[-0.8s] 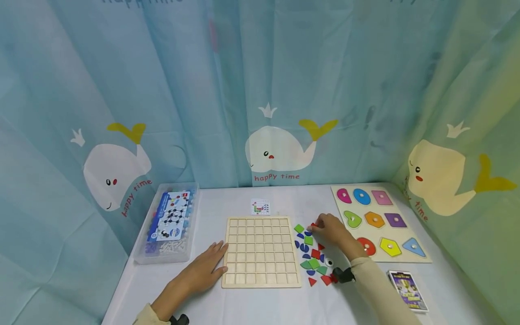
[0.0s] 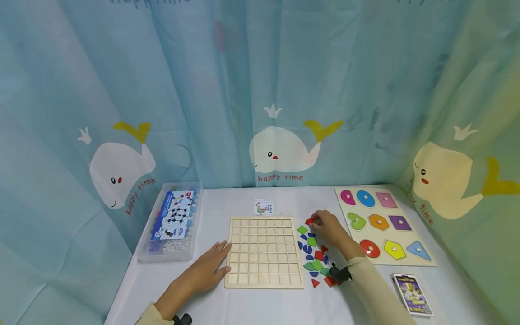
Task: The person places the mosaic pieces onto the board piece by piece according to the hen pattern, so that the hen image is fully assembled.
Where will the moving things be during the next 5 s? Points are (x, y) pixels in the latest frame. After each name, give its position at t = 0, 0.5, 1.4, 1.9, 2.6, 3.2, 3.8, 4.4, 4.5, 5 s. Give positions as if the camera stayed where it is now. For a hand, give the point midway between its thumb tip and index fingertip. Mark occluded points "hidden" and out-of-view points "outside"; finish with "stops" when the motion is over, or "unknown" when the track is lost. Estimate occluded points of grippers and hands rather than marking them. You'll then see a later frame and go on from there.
red quarter-circle mosaic piece: (310, 221) (279, 223) (246, 229) stops
right hand: (320, 223) (290, 225) (256, 231) (256, 230) (254, 230) (255, 232) (291, 225) (335, 246) (335, 248) (331, 246)

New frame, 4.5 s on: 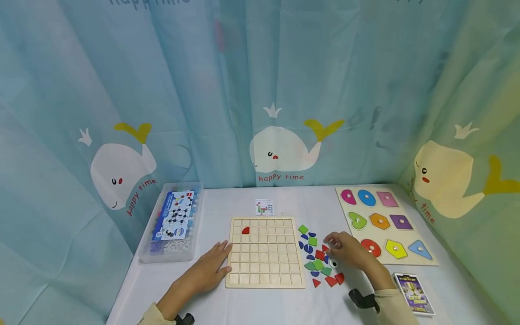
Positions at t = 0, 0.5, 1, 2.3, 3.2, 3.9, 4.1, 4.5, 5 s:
red triangle mosaic piece: (325, 248) (323, 245) (322, 241) (240, 236) stops
right hand: (336, 248) (332, 246) (332, 243) (251, 239) stops

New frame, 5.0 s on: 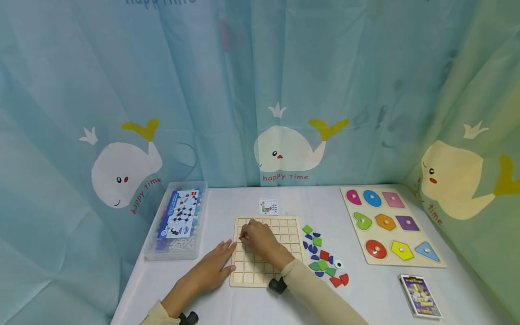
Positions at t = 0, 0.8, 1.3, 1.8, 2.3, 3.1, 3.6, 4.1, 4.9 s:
white eye mosaic piece: (340, 264) (340, 264) (340, 264) (338, 259) (331, 249) (334, 248) (333, 247) (321, 231) (260, 233)
right hand: (251, 237) (276, 236) (339, 253) (349, 263) (345, 253) (343, 250) (343, 249) (330, 234) (270, 235)

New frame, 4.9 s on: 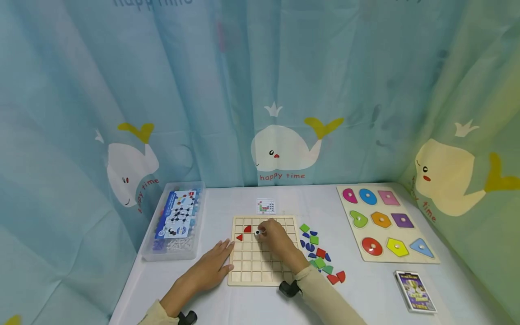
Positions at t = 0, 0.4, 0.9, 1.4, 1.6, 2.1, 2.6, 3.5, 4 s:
white eye mosaic piece: (258, 232) (248, 236) stops
right hand: (268, 234) (258, 238) (257, 238) (257, 238) (257, 236) (260, 233) (304, 217) (314, 224) (312, 225)

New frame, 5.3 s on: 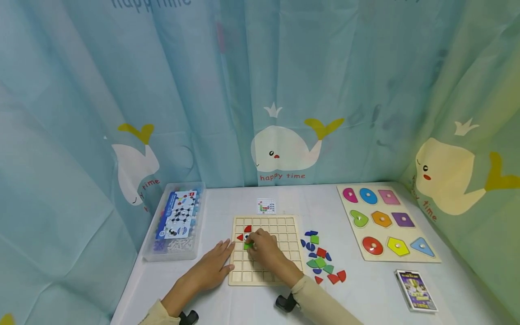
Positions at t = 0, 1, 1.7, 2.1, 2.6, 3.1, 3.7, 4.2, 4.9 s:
green square mosaic piece: (314, 239) (314, 239) (313, 239) (316, 235) (316, 232) (312, 233) (279, 236) (251, 252) (247, 254)
right hand: (256, 248) (288, 237) (323, 239) (328, 234) (327, 232) (321, 232) (289, 237) (260, 255) (257, 259)

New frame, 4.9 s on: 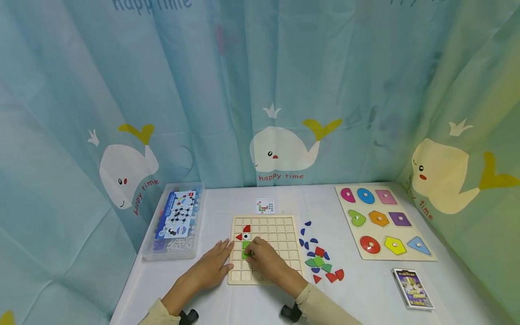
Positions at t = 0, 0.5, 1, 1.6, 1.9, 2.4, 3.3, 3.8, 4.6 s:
dark green quarter-circle mosaic piece: (310, 262) (310, 262) (310, 262) (310, 256) (310, 259) (308, 255) (280, 250) (245, 264) (246, 263)
right hand: (256, 258) (273, 254) (318, 265) (315, 258) (320, 264) (317, 258) (289, 253) (256, 268) (256, 266)

